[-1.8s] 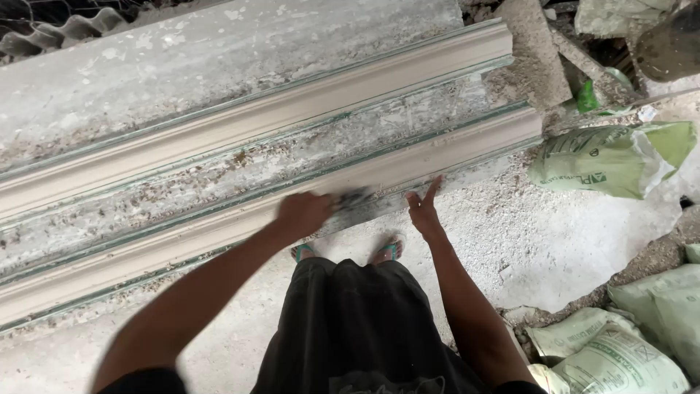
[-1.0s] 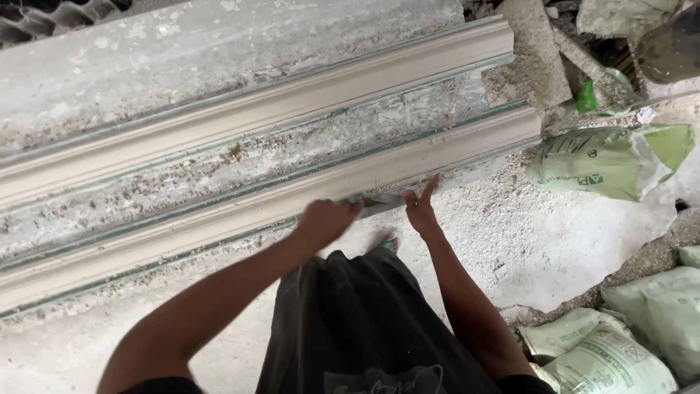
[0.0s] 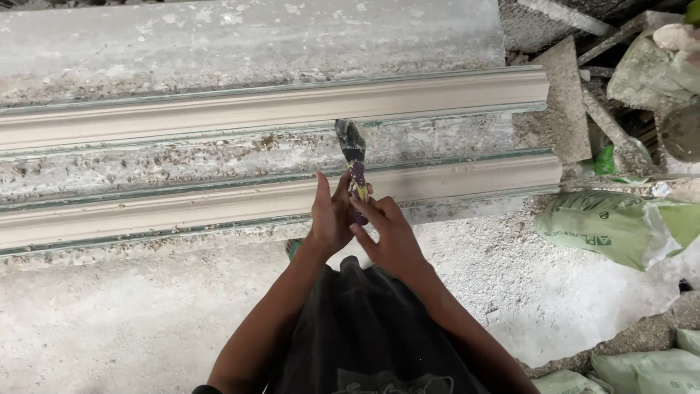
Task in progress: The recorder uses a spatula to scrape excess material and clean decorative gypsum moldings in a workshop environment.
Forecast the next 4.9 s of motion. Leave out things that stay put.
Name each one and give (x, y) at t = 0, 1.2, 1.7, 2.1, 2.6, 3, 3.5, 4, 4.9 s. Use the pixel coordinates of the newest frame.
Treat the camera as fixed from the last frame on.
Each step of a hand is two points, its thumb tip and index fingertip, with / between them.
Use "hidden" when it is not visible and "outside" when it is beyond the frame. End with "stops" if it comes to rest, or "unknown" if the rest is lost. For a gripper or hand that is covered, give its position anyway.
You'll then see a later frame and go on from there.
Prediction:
metal spatula with purple and yellow handle: (355, 171) (315, 167) (325, 202) (332, 200) (356, 198) (361, 199) (393, 200) (395, 194) (372, 211)
left hand: (308, 176)/(356, 174) (328, 190)/(311, 173) (316, 212)/(323, 194) (312, 210)/(331, 200) (340, 205)/(354, 197) (347, 208)/(363, 199) (375, 209)/(391, 200) (377, 202)/(391, 194) (357, 223)/(371, 209)
right hand: (356, 227)/(351, 199) (322, 238)/(324, 237) (421, 211)/(437, 204) (441, 201)/(484, 193) (450, 198)/(492, 195) (450, 198)/(492, 197) (448, 198)/(488, 197) (451, 198)/(490, 197) (450, 202)/(490, 203)

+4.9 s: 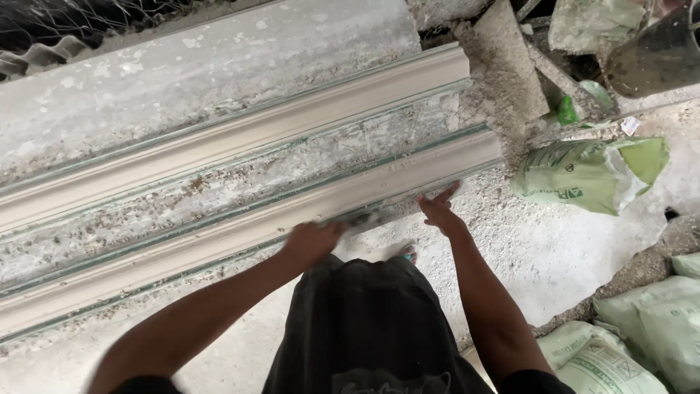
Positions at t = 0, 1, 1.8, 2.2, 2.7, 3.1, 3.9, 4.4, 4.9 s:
metal spatula with purple and yellow handle: (341, 224) (362, 203) (366, 197) (365, 202) (367, 198) (368, 197) (362, 204) (361, 209) (370, 199)
left hand: (330, 239)/(340, 223) (358, 209)/(355, 201) (362, 199)/(358, 194) (360, 210)/(354, 204) (363, 203)/(354, 204) (364, 202)/(353, 202) (359, 210)/(349, 207) (360, 215)/(354, 206) (364, 206)/(359, 197)

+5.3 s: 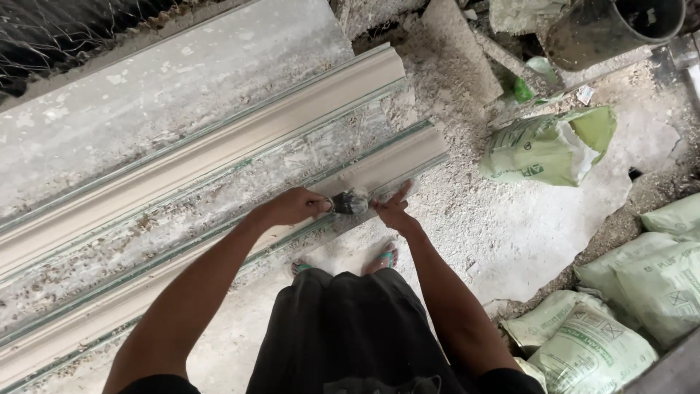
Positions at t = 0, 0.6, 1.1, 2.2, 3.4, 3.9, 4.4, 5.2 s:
metal spatula with purple and yellow handle: (331, 204) (327, 210) (347, 207) (332, 209) (335, 215) (339, 204) (331, 225) (336, 217)
left hand: (324, 205)/(323, 204) (321, 217)/(320, 208) (343, 204)/(327, 216) (326, 212)/(318, 209) (330, 225)/(325, 213) (333, 206)/(329, 203) (315, 236)/(325, 217) (318, 234)/(334, 216)
right hand: (375, 201)/(411, 184) (377, 202)/(381, 194) (375, 206)/(405, 181) (380, 200)/(416, 186) (378, 198)/(417, 179) (379, 202)/(417, 181) (378, 203)/(413, 185) (426, 188)/(427, 195)

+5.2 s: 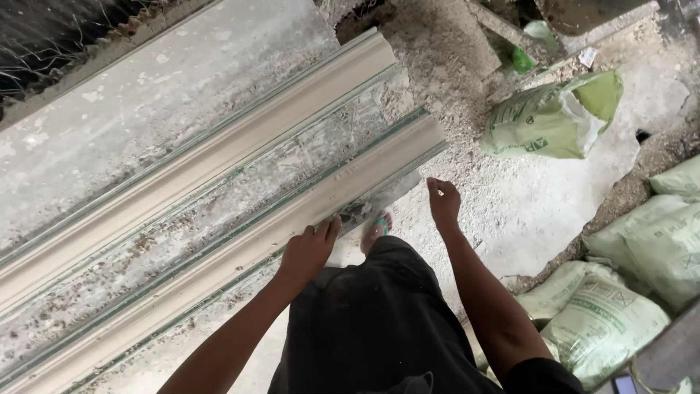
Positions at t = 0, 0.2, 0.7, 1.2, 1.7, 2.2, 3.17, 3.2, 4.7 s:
metal spatula with purple and yellow handle: (338, 219) (336, 230) (352, 229) (350, 226) (382, 204) (370, 209) (392, 192) (399, 188) (330, 224)
left hand: (321, 238)/(335, 219) (320, 250)/(333, 228) (340, 245)/(347, 229) (341, 240)/(344, 231) (372, 215)/(375, 207) (360, 224)/(362, 214) (381, 206)/(384, 200) (385, 201)/(389, 195) (324, 239)/(324, 222)
right hand: (427, 178)/(428, 185) (444, 160)/(429, 162) (438, 160)/(422, 153) (440, 166)/(426, 157) (435, 171)/(421, 166) (443, 168)/(431, 165) (433, 166)/(417, 163) (433, 166)/(417, 163) (429, 163)/(422, 167)

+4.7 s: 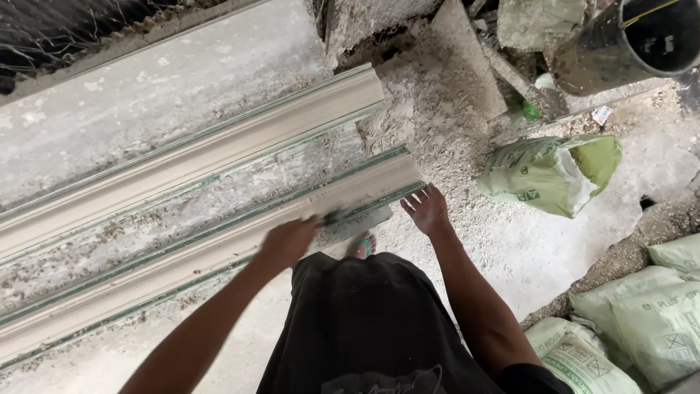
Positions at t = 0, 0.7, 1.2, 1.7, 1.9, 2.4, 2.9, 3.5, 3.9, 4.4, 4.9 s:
metal spatula with purple and yellow handle: (320, 221) (368, 208) (365, 175) (359, 192) (354, 193) (358, 189) (359, 191) (352, 200) (342, 200) (441, 358) (388, 354)
left hand: (311, 234)/(314, 218) (366, 229)/(368, 204) (357, 183)/(358, 174) (352, 200)/(348, 192) (350, 199)/(346, 192) (354, 198)/(350, 190) (353, 200)/(352, 189) (347, 208)/(344, 200) (336, 210)/(334, 202) (420, 374)/(422, 360) (364, 376)/(365, 362)
right hand: (429, 182)/(423, 185) (433, 187)/(421, 188) (441, 188)/(424, 189) (436, 174)/(413, 179) (427, 176)/(410, 184) (414, 172)/(405, 181) (408, 175)/(397, 183) (423, 210)/(428, 208) (430, 256)/(417, 250) (492, 372)/(474, 331) (431, 374)/(412, 338)

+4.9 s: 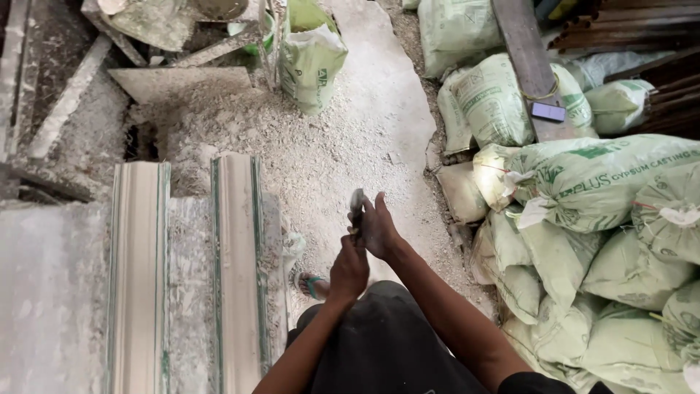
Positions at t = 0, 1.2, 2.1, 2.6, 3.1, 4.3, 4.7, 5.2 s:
metal spatula with purple and yellow handle: (357, 219) outside outside outside outside outside outside outside
left hand: (362, 245)/(356, 241) outside outside outside outside outside outside outside
right hand: (383, 192)/(356, 195) outside/(272, 391) outside outside outside outside outside outside

